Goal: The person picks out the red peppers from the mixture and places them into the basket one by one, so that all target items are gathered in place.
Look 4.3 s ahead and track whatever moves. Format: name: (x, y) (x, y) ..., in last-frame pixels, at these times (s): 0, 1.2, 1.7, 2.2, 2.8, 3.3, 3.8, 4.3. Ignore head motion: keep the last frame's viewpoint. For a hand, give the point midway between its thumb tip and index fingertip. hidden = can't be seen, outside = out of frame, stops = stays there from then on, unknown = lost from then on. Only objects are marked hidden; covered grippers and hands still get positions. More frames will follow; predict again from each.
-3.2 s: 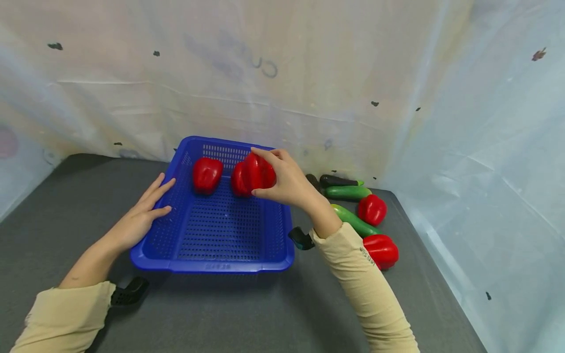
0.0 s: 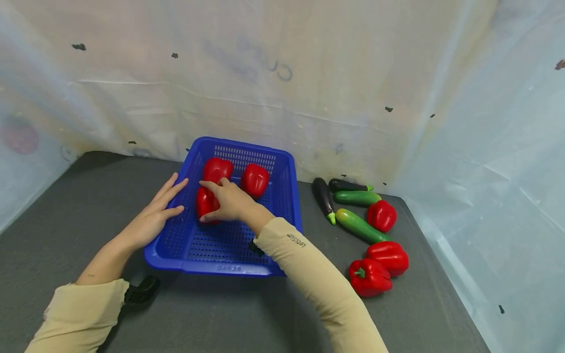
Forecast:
right hand: (194, 201) (210, 188) (227, 187) (253, 187) (275, 189) (293, 192) (313, 197) (330, 205)

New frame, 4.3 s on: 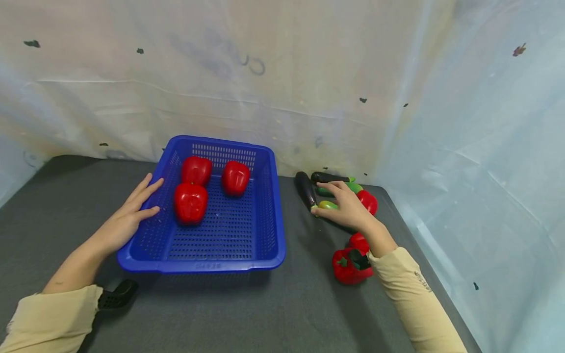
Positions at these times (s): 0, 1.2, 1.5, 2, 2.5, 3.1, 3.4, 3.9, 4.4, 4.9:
red bell pepper: (363, 244) (363, 244) (363, 244) (369, 245) (367, 240) (365, 232) (364, 232) (359, 228) (355, 222) (347, 211)
right hand: (310, 198) (340, 217) (349, 224) (357, 235) (358, 234) (355, 231) (354, 231) (350, 230) (346, 225) (337, 214)

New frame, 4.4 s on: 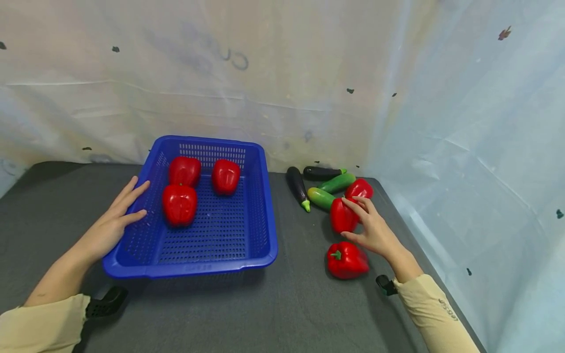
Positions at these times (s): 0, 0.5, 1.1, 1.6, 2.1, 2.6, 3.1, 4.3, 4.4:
red bell pepper: (344, 216) (335, 205) (318, 196) (302, 191) (289, 186) (273, 181) (257, 181) (226, 187) (226, 188)
right hand: (339, 218) (330, 209) (313, 199) (297, 193) (283, 188) (267, 181) (249, 181) (215, 185) (214, 184)

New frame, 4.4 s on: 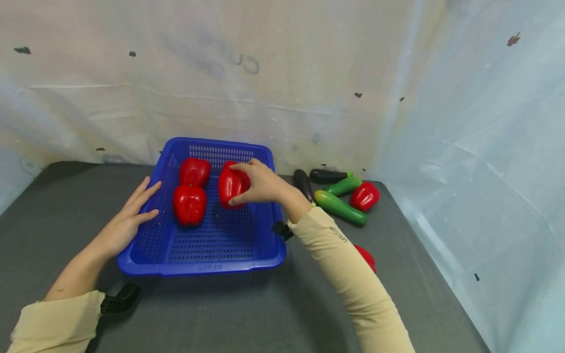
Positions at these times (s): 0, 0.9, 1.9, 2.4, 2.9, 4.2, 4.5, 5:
red bell pepper: (235, 189) (232, 205) stops
right hand: (223, 185) (224, 202) (228, 192) (244, 195) (261, 201) (288, 212) (295, 216) (307, 225)

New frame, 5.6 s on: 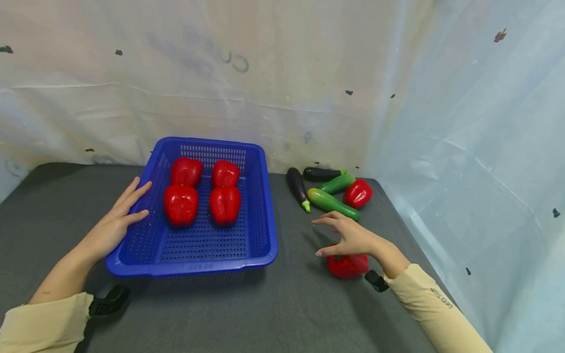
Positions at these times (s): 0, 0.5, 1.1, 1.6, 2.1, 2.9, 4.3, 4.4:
red bell pepper with green stem: (348, 261) (348, 261) (346, 259) (340, 255) (336, 257) (326, 247) (299, 222) (298, 220)
right hand: (310, 239) (321, 250) (333, 257) (326, 247) (324, 254) (317, 245) (298, 224) (297, 221)

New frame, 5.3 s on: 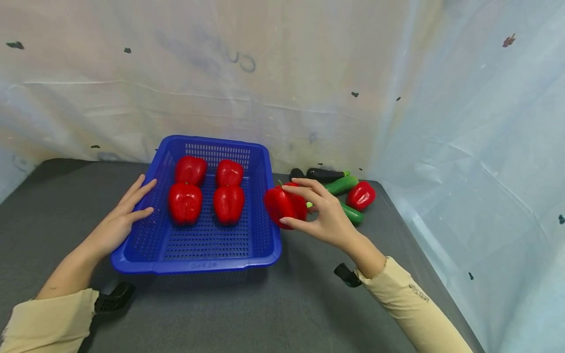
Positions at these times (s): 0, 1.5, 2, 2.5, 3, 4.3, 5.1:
red bell pepper with green stem: (286, 206) (232, 207) (219, 215) (203, 220) (192, 232) (176, 241) (176, 241)
right hand: (279, 206) (218, 204) (204, 212) (188, 218) (176, 228) (180, 210) (212, 203)

